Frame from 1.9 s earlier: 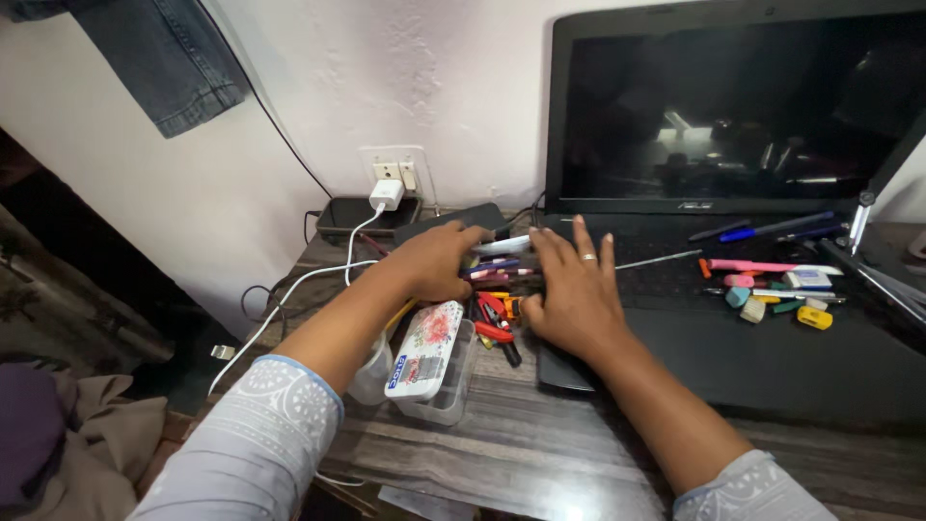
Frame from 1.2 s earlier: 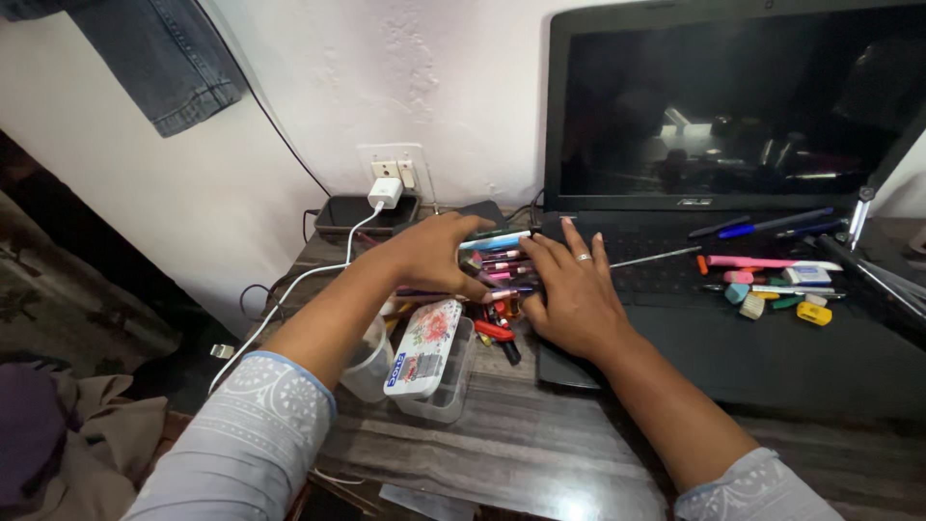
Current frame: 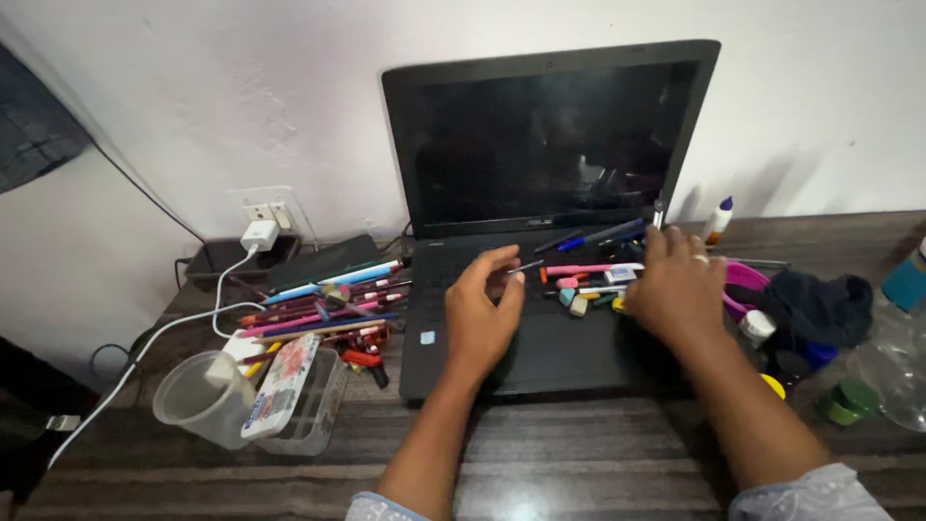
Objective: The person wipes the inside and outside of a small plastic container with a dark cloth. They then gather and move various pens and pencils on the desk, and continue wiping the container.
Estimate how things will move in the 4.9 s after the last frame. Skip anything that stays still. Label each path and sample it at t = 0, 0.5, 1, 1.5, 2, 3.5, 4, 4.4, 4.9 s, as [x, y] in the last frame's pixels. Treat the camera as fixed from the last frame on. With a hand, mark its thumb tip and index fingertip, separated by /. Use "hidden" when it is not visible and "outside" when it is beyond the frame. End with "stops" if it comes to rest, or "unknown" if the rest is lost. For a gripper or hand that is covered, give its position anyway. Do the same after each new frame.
black permanent marker bunched with a pen and compass: [647, 271] [636, 266] [500, 287] [482, 284] [464, 278] [456, 291] [446, 310] stops
white pen with blue cap: [582, 240] [582, 240] [582, 240] [582, 240] [582, 240] [582, 240] [579, 243] [577, 244] [545, 258]
left hand: [517, 273]/[513, 246] [522, 287]/[518, 264] [530, 287]/[527, 260] [455, 267]/[489, 273] [455, 266]/[484, 267] [452, 257]/[468, 253] [426, 263]/[441, 274] stops
right hand: [640, 279]/[657, 224] [646, 283]/[656, 273] [531, 299]/[520, 265] [518, 310]/[523, 270] [561, 280]/[611, 248] [503, 277]/[507, 253] [531, 267]/[526, 259] [611, 253]/[597, 222] [585, 257]/[578, 248]

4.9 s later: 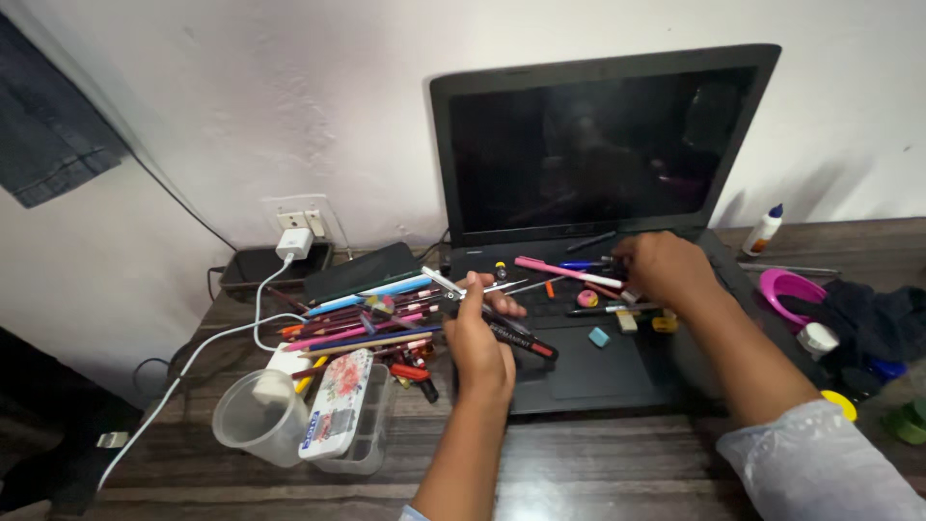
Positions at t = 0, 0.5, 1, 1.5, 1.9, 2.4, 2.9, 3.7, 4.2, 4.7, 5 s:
black permanent marker bunched with a pen and compass: [501, 327] [503, 330] [501, 332] [498, 334] [499, 336] [468, 346] [378, 357] [393, 314] [384, 310] [368, 305] [368, 308]
pink and white pen: [567, 272] [552, 274] [537, 291] [540, 306] [548, 316] [519, 326] [381, 390] hidden hidden hidden hidden
blue mechanical pencil: hidden hidden [671, 280] [660, 271] [659, 271] [642, 279] stops
white pen with blue cap: [584, 266] [575, 271] [563, 286] [561, 294] [560, 301] [554, 301] [434, 287] [351, 311] hidden hidden hidden
thin gray paintbrush: [535, 285] [535, 285] [535, 285] [535, 285] [535, 285] [535, 285] [535, 285] [535, 285] [535, 285] [457, 317] [499, 289]
left hand: [471, 278]/[486, 282] [474, 277]/[490, 282] [471, 278]/[487, 284] [474, 278]/[488, 283] [474, 278]/[488, 284] [440, 285]/[456, 291] [347, 291]/[368, 298] [379, 266]/[397, 270] [359, 270]/[381, 273] [374, 269]/[393, 281] [374, 271]/[394, 287]
right hand: [627, 266]/[619, 256] [570, 344]/[586, 265] [563, 321]/[569, 274] [556, 319]/[580, 296] [562, 323]/[580, 300] [562, 321]/[578, 302] [452, 293]/[474, 284] [399, 288]/[384, 282] [428, 283]/[428, 275] [463, 327]/[463, 315] [430, 326]/[424, 313]

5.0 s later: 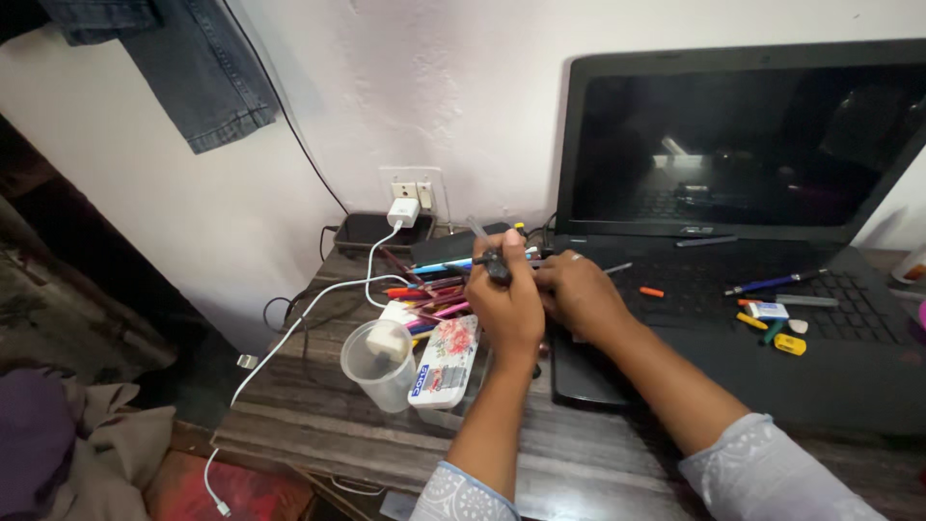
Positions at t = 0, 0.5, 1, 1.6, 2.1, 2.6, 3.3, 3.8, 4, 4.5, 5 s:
black permanent marker bunched with a pen and compass: [495, 268] [489, 268] [492, 269] [490, 271] [488, 271] [497, 265] [500, 267] [491, 283] [487, 289] [478, 305] [478, 305]
dark gray pen: [706, 242] [706, 242] [706, 242] [706, 242] [706, 242] [706, 242] [706, 242] [706, 242] [706, 242] [706, 242] [733, 234]
thin gray paintbrush: [608, 271] [566, 274] [567, 273] hidden hidden hidden hidden hidden hidden hidden hidden
left hand: [509, 232]/[520, 252] [504, 233]/[516, 253] [510, 234]/[522, 254] [509, 236]/[521, 252] [507, 238]/[519, 254] [521, 234]/[531, 242] [527, 236]/[472, 216] [530, 252]/[488, 212] [535, 256]/[520, 220] [607, 270]/[612, 250] [744, 258]/[740, 245]
right hand: [533, 298]/[528, 284] [607, 278]/[604, 266] [600, 278]/[622, 242] [534, 300]/[553, 261] [531, 293]/[536, 249] [552, 290]/[546, 233] [552, 288]/[550, 250] [536, 294]/[533, 267] [550, 287]/[543, 259] [645, 297]/[645, 268] [722, 323]/[765, 260]

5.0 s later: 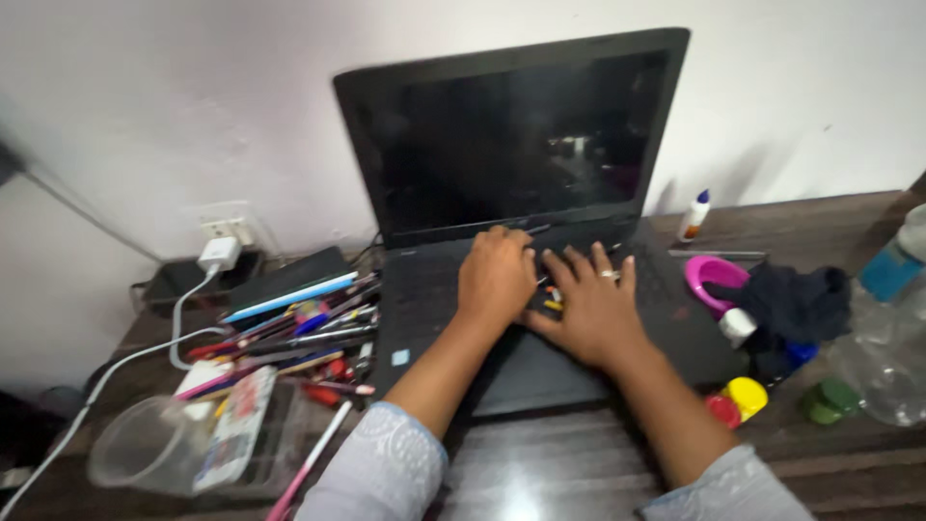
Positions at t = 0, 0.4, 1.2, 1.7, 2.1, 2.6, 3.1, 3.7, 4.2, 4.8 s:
blue mechanical pencil: [556, 279] [560, 284] [597, 261] [558, 296] [530, 321] [504, 313] [432, 321] stops
yellow sharpener: hidden hidden [598, 326] hidden hidden hidden [430, 310] [434, 309] [435, 315] [438, 317]
handful of erasers and crayons: [554, 298] [564, 299] [583, 300] [606, 310] hidden hidden hidden [523, 323] stops
dark gray pen: [532, 230] [535, 232] [604, 273] [617, 291] [614, 295] hidden hidden hidden hidden hidden
left hand: [529, 254]/[526, 242] [518, 242]/[521, 233] [616, 297]/[584, 245] [623, 310]/[599, 269] [619, 308]/[594, 292] [596, 268]/[565, 277] [401, 262]/[428, 287] [407, 262]/[432, 284] [412, 266]/[436, 290] [418, 265]/[443, 290]
right hand: [523, 318]/[551, 252] [536, 297]/[564, 267] [680, 249]/[684, 231] [679, 248]/[681, 228] [672, 247]/[671, 228] [667, 247]/[662, 230] [464, 330]/[511, 300] [494, 340]/[543, 296] [508, 314]/[537, 300] [521, 325]/[532, 312]

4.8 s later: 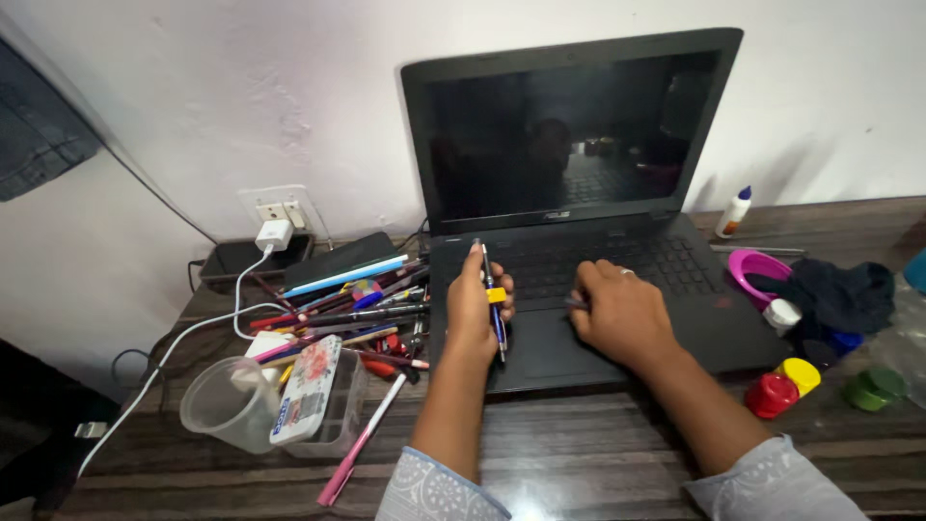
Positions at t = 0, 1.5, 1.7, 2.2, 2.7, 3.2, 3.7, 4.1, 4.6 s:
blue mechanical pencil: [493, 304] [497, 302] [513, 312] [470, 257] [528, 262] [590, 268] [658, 275] [774, 246] [807, 269]
yellow sharpener: [495, 295] [500, 293] [519, 306] [497, 287] [507, 288] [520, 290] [653, 261] [773, 235] [798, 268]
handful of erasers and crayons: [577, 300] hidden [593, 266] [512, 282] [550, 291] [592, 301] [747, 260] [854, 240] [849, 261]
dark gray pen: hidden [609, 258] [597, 283] [532, 289] [539, 281] [600, 310] [753, 282] [868, 251] [780, 250]
left hand: [474, 246]/[497, 271] [483, 240]/[504, 268] [509, 249]/[528, 279] [456, 246]/[487, 264] [524, 241]/[533, 256] [490, 236]/[514, 261] [634, 207]/[657, 231] [740, 179]/[762, 198] [799, 178]/[807, 218]
right hand: [575, 306]/[586, 292] [582, 259]/[598, 289] [592, 220]/[577, 242] [545, 256]/[512, 249] [553, 262]/[520, 254] [616, 268]/[587, 272] [772, 234]/[741, 235] [915, 214]/[863, 206] outside/[854, 214]

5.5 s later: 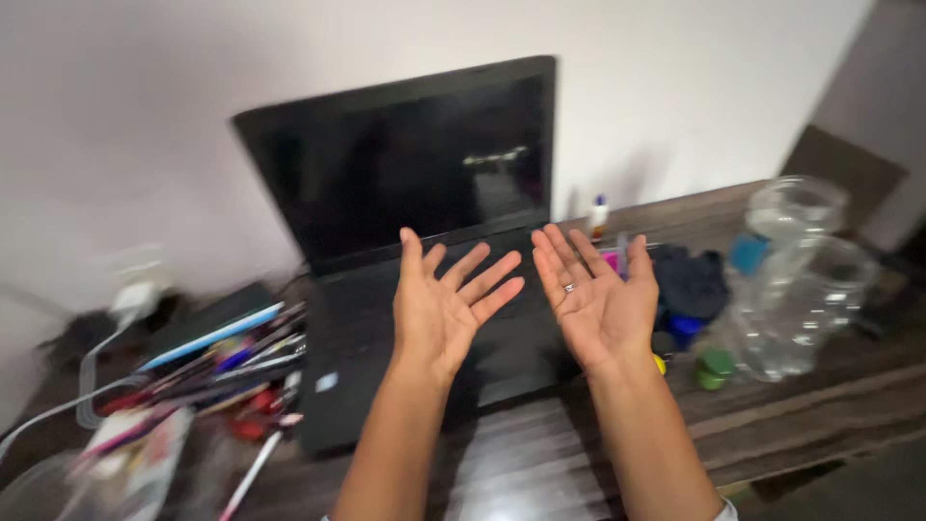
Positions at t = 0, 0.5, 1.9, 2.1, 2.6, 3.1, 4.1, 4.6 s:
dark cloth: [689, 281] [689, 281] [650, 231] [611, 210] [491, 244] [355, 332] [354, 391] [357, 398]
clear plastic box with floral lid: [149, 466] [149, 466] [149, 466] [149, 466] [149, 466] [149, 466] outside [249, 411]
left hand: [400, 231]/[433, 248] [264, 328]/[309, 317] [561, 272]/[559, 259] [595, 286]/[563, 237] [491, 260]/[477, 243] [386, 382]/[376, 348] [126, 418]/[128, 424] [184, 398]/[181, 349]
right hand: [645, 235]/[573, 228] [494, 286]/[434, 289] [678, 235]/[680, 218] [642, 222]/[631, 204] [543, 292]/[544, 260] [357, 361]/[347, 322] [376, 391]/[364, 361] [377, 383]/[362, 349]

